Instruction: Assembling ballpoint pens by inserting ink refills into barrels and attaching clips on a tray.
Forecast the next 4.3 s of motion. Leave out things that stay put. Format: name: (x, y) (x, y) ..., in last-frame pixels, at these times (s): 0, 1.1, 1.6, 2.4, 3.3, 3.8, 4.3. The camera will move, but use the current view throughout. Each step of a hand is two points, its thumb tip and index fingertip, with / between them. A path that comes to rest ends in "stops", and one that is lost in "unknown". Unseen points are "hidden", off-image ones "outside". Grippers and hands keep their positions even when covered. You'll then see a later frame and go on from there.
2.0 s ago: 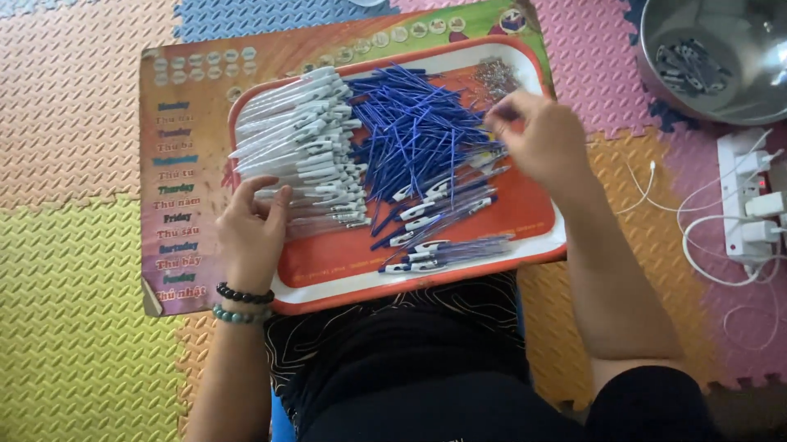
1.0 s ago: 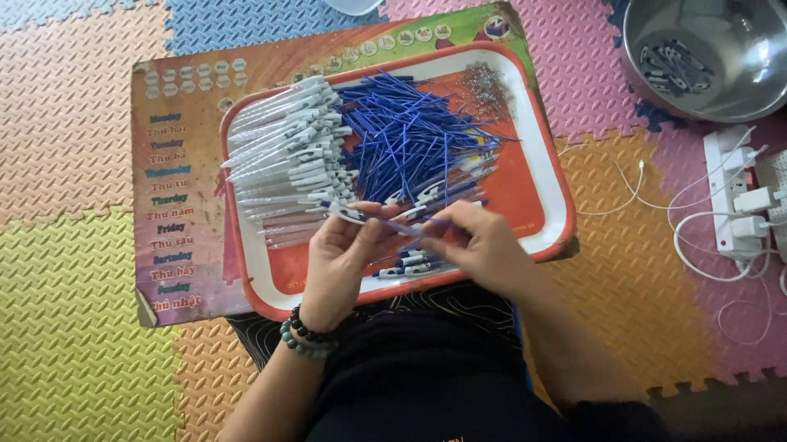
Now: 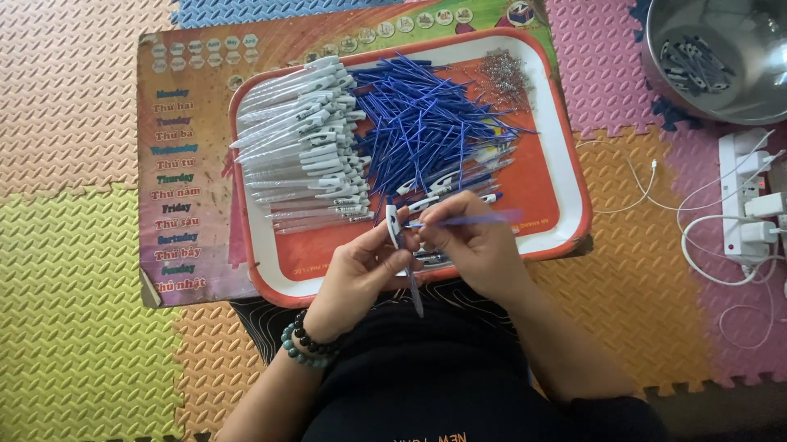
clear pen barrel with white clip: (405, 258) (404, 258) (404, 263) (409, 274) (400, 276) (397, 283) (392, 298)
blue ink refill: (465, 221) (451, 253) (456, 250) (434, 179) hidden hidden hidden
left hand: (406, 251)/(405, 211) (409, 260)/(395, 207) (407, 258)/(402, 213) (413, 275)/(412, 230) (399, 263)/(405, 230) (388, 261)/(402, 243) (385, 271)/(399, 253)
right hand: (424, 228)/(429, 219) (406, 241)/(413, 242) (413, 243)/(411, 240) (411, 199)/(417, 212) (416, 174)/(401, 153) (412, 207)/(392, 206) (427, 204)/(410, 203)

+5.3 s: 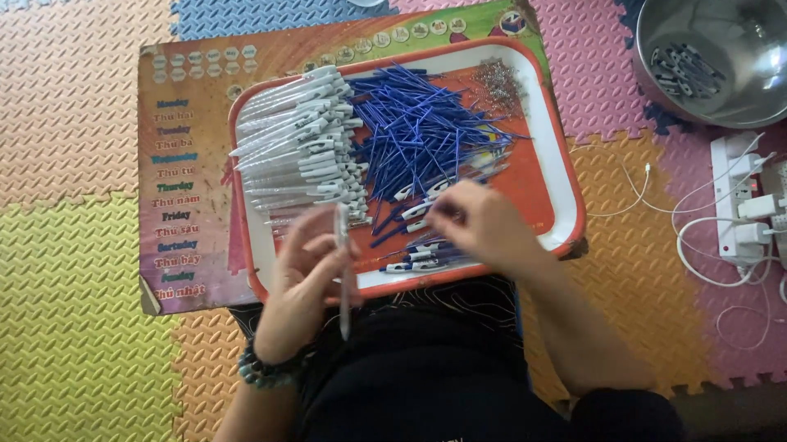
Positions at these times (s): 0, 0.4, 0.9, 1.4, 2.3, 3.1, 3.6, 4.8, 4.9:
clear pen barrel with white clip: (343, 270) (295, 234) (319, 239) stops
clear pen barrel with white clip: hidden hidden hidden hidden (416, 255) (397, 280) (401, 259) stops
blue ink refill: (437, 215) (463, 177) (494, 134) (522, 94) hidden (457, 215) (453, 205) (446, 243) (444, 246)
left hand: (340, 249)/(337, 209) (297, 239)/(313, 227) (325, 242)/(328, 229) (389, 273)/(388, 262) (385, 272)/(384, 260) (399, 254)/(399, 227) (400, 259)/(392, 218) (404, 254)/(397, 212) (402, 253)/(395, 211)
right hand: (432, 224)/(435, 216) (394, 231)/(398, 236) (394, 223)/(400, 228) (518, 103)/(524, 99) (455, 239)/(456, 216) (425, 236)/(423, 224) (423, 223)/(428, 214) (401, 244)/(413, 242) (402, 242)/(413, 243)

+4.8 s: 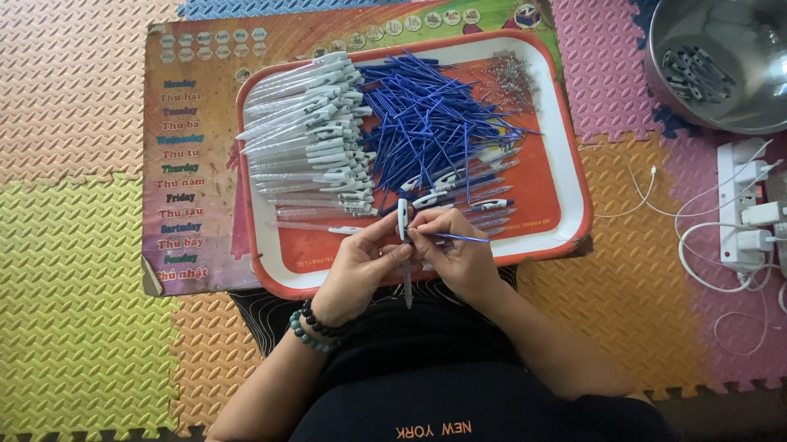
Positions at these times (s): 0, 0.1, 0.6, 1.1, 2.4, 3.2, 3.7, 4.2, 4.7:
clear pen barrel with white clip: (406, 252) (406, 252) (403, 253) (408, 269) (407, 274) (376, 275) (308, 230) (305, 182) hidden
blue ink refill: (451, 237) (449, 239) (458, 202) (468, 164) hidden (542, 199) stops
blue ink refill: hidden hidden hidden hidden (415, 201) (429, 200) (572, 71) (579, 66) (537, 179)
left hand: (409, 246)/(403, 204) (406, 245)/(401, 203) (404, 247)/(401, 209) (407, 268)/(411, 226) (409, 263)/(405, 205) (383, 248)/(401, 235) (309, 230)/(314, 204) (311, 188)/(321, 167) (310, 177)/(319, 157)
right hand: (406, 235)/(419, 234) (407, 234)/(418, 235) (432, 193)/(451, 127) (416, 204)/(418, 213) (453, 146)/(461, 120) (440, 187)/(430, 192) (545, 83)/(554, 76) (558, 72)/(564, 71) (546, 198)/(536, 182)

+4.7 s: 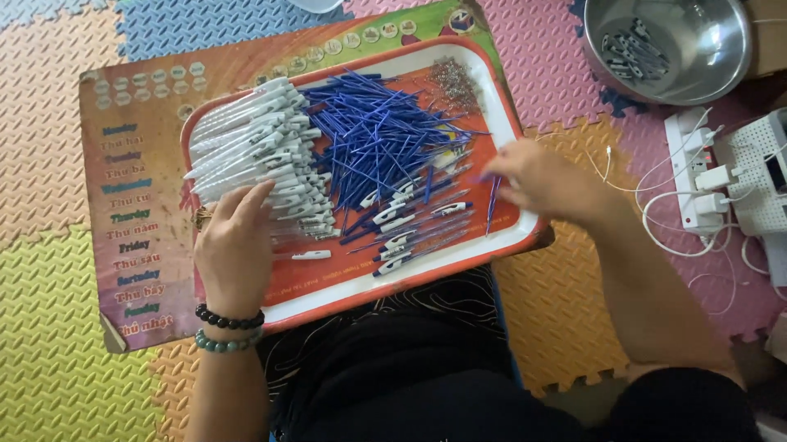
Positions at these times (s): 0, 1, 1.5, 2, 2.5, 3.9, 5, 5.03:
clear pen barrel with white clip: hidden (406, 216) (317, 241) (356, 263) (367, 260) (369, 261) (376, 283) (376, 284)
blue ink refill: (492, 177) (488, 203) (426, 163) (421, 171) (407, 210) (393, 261) (431, 147) (431, 145)
left hand: (265, 203)/(272, 183) (363, 242)/(363, 227) (264, 220)/(274, 205) (343, 239)/(341, 207) (362, 250)/(358, 217) (365, 253)/(356, 219) (376, 274)/(376, 226) (376, 274)/(375, 225)
right hand: (503, 194)/(492, 180) (495, 205)/(499, 196) (419, 173)/(425, 163) (414, 171)/(392, 179) (378, 223)/(385, 216) (372, 254)/(366, 248) (412, 141)/(403, 144) (408, 142)/(400, 144)

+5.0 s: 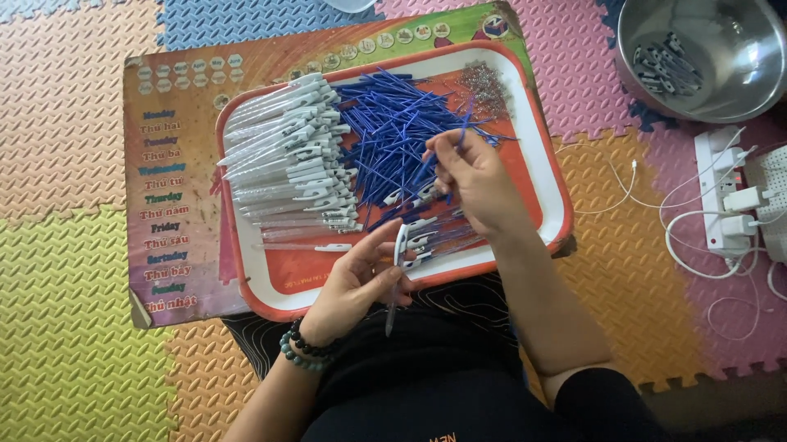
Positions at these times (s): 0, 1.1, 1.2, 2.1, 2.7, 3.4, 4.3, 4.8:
clear pen barrel with white clip: (396, 279) (348, 306) (348, 306) (309, 282) (280, 235) (308, 254) (307, 247) (307, 247)
clear pen barrel with white clip: hidden hidden hidden hidden (459, 178) (451, 184) (404, 228) (393, 259)
blue ink refill: hidden (401, 222) (402, 219) (541, 73) (503, 74) hidden hidden (447, 202)
left hand: (396, 269)/(398, 220) (358, 258)/(368, 254) (357, 258)/(367, 253) (298, 246)/(307, 227) (298, 228)/(309, 209) (338, 269)/(331, 251) (397, 246)/(387, 199) (393, 257)/(387, 215)
right hand: (437, 140)/(428, 141) (418, 193)/(401, 203) (417, 192)/(396, 206) (517, 87)/(508, 98) (486, 90)/(487, 65) (441, 195)/(447, 184) (390, 242)/(383, 227) (427, 204)/(415, 222)

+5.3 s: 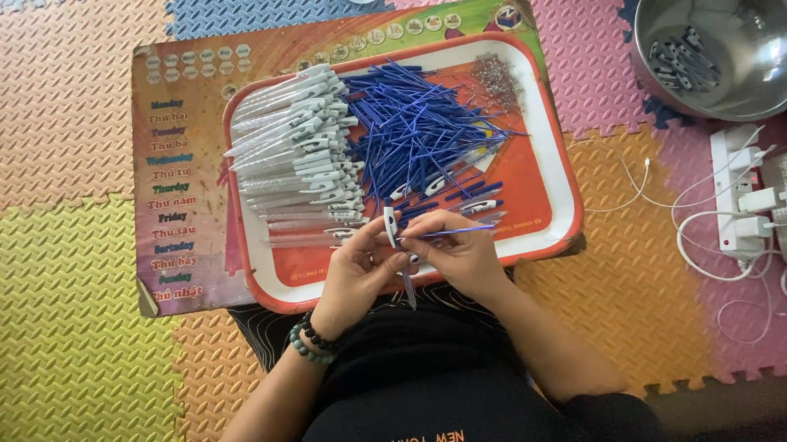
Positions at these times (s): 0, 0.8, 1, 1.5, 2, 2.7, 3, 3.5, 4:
clear pen barrel with white clip: (400, 257) (402, 257) (401, 256) (404, 263) (409, 270) (403, 270) (388, 268) (378, 292) (377, 298)
blue ink refill: (451, 232) (451, 244) (445, 254) hidden hidden hidden hidden hidden hidden
blue ink refill: hidden hidden hidden hidden hidden hidden hidden (414, 218) (429, 205)
left hand: (400, 254)/(392, 212) (404, 258)/(389, 214) (403, 257)/(389, 213) (405, 262)/(396, 217) (413, 273)/(411, 225) (405, 263)/(407, 226) (383, 245)/(397, 230) (376, 264)/(391, 254) (378, 272)/(391, 262)
right hand: (400, 246)/(407, 237) (399, 245)/(406, 239) (403, 245)/(402, 240) (412, 193)/(438, 125) (404, 203)/(410, 210) (430, 167)/(419, 153) (420, 202)/(388, 209) (436, 190)/(414, 197) (445, 189)/(435, 189)

